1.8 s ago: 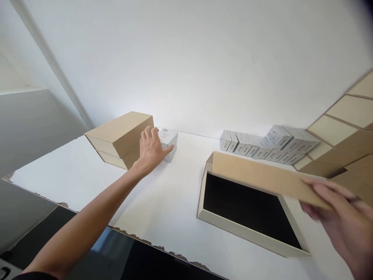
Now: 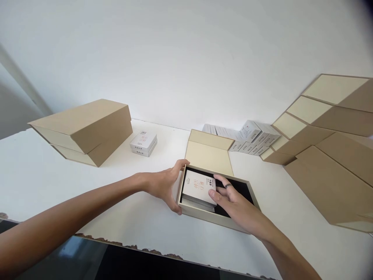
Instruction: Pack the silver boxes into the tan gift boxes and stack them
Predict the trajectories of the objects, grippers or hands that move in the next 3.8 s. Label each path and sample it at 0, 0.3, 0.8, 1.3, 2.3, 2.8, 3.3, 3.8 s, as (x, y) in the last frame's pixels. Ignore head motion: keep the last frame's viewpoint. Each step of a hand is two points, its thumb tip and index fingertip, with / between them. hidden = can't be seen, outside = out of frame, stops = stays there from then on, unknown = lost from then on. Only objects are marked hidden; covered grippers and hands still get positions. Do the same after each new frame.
small stack of silver boxes: (199, 190) (197, 190) (198, 195) (201, 198) stops
silver box: (144, 142) (144, 142) (144, 142) (144, 138) (245, 202) (240, 217) hidden hidden
silver box: (144, 150) (144, 150) (144, 150) (147, 146) (330, 222) (235, 198) (232, 204) (230, 207)
left hand: (179, 216)/(193, 164) (178, 214)/(190, 164) (179, 217)/(192, 168) (156, 150)/(140, 134) (252, 225)/(240, 191) (205, 231)/(199, 193) (206, 226)/(212, 195) (203, 226)/(215, 187)
right hand: (211, 185)/(213, 176) (203, 206)/(210, 178) (202, 217)/(208, 175) (206, 213)/(219, 177) (337, 231)/(371, 200) (236, 208)/(232, 203) (239, 227)/(221, 193) (242, 226)/(217, 196)

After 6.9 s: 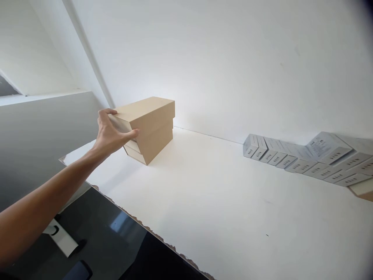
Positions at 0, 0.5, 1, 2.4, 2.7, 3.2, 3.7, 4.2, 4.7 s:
bunch of silver boxes: (256, 148) (256, 148) (256, 148) (259, 146) (258, 146) (251, 156) (243, 168) (205, 176) (195, 173)
silver box: hidden hidden hidden hidden hidden hidden (280, 151) (263, 149) (248, 147)
silver box: hidden hidden hidden hidden hidden hidden (289, 152) (276, 151) (259, 148)
silver box: hidden hidden hidden (275, 151) (279, 151) (281, 153) (272, 150) (235, 146) (235, 146)

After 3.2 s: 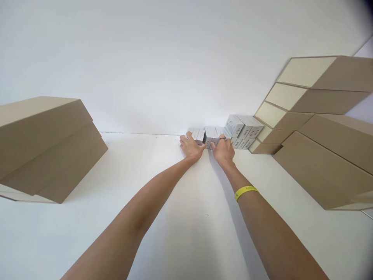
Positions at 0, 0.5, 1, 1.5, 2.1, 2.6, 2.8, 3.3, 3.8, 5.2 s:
bunch of silver boxes: (190, 144) (183, 159) (143, 184) (131, 186) (111, 179) (114, 176) (116, 175) (126, 174) (131, 173) (123, 165)
silver box: hidden (209, 134) (199, 135) (188, 136) (182, 147) (135, 172) (135, 171) (138, 170) (141, 169) hidden
silver box: hidden (215, 133) (207, 135) (196, 135) (188, 148) (142, 174) (144, 176) (160, 178) (161, 179) (164, 175)
silver box: (209, 136) (203, 135) (175, 139) stops
right hand: (212, 142)/(218, 138) (206, 140)/(214, 137) (197, 144)/(204, 134) (189, 144)/(193, 136) (185, 153)/(192, 152) (136, 186)/(143, 169) (143, 188)/(146, 172) (164, 187)/(166, 170) (164, 188)/(166, 168) (170, 181)/(173, 165)

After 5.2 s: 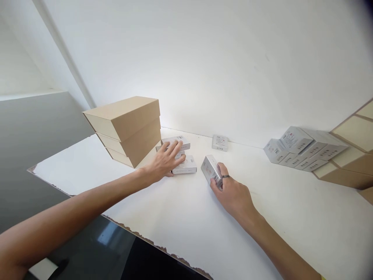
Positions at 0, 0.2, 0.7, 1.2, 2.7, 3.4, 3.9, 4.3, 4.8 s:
bunch of silver boxes: (177, 154) (179, 156) (190, 157) (192, 162) stops
silver box: (212, 171) (211, 171) (214, 172) (224, 171) (224, 172) (228, 169) (222, 149) (219, 138) (275, 207)
silver box: (220, 142) (220, 142) (220, 142) (220, 142) (220, 142) (220, 142) (220, 142) (216, 144) (249, 199)
left hand: (168, 170)/(183, 157) (156, 168)/(184, 161) (173, 165)/(188, 162) (179, 182)/(181, 178) (173, 152)/(174, 153) (209, 233)/(211, 223) (212, 225)/(216, 214) (211, 223)/(216, 213) (209, 220)/(217, 214)
right hand: (215, 178)/(218, 165) (214, 179)/(217, 165) (218, 179)/(221, 168) (229, 179)/(233, 178) (190, 195)/(198, 206) (232, 170)/(235, 169) unknown

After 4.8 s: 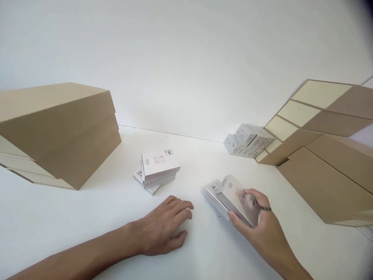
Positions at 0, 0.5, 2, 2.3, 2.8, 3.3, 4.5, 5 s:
silver box: (238, 201) (236, 208) (203, 158) (203, 158) (203, 158) (203, 158) (222, 148) (227, 143)
silver box: (218, 198) (223, 209) (200, 165) (200, 165) (200, 165) (200, 165) (215, 150) (221, 144)
right hand: (231, 206)/(243, 193) (229, 215)/(239, 200) (245, 139)/(257, 137) (246, 136)/(257, 135) (246, 135)/(256, 135) (247, 136)/(256, 135) (222, 146)/(222, 148) (227, 141)/(227, 144)

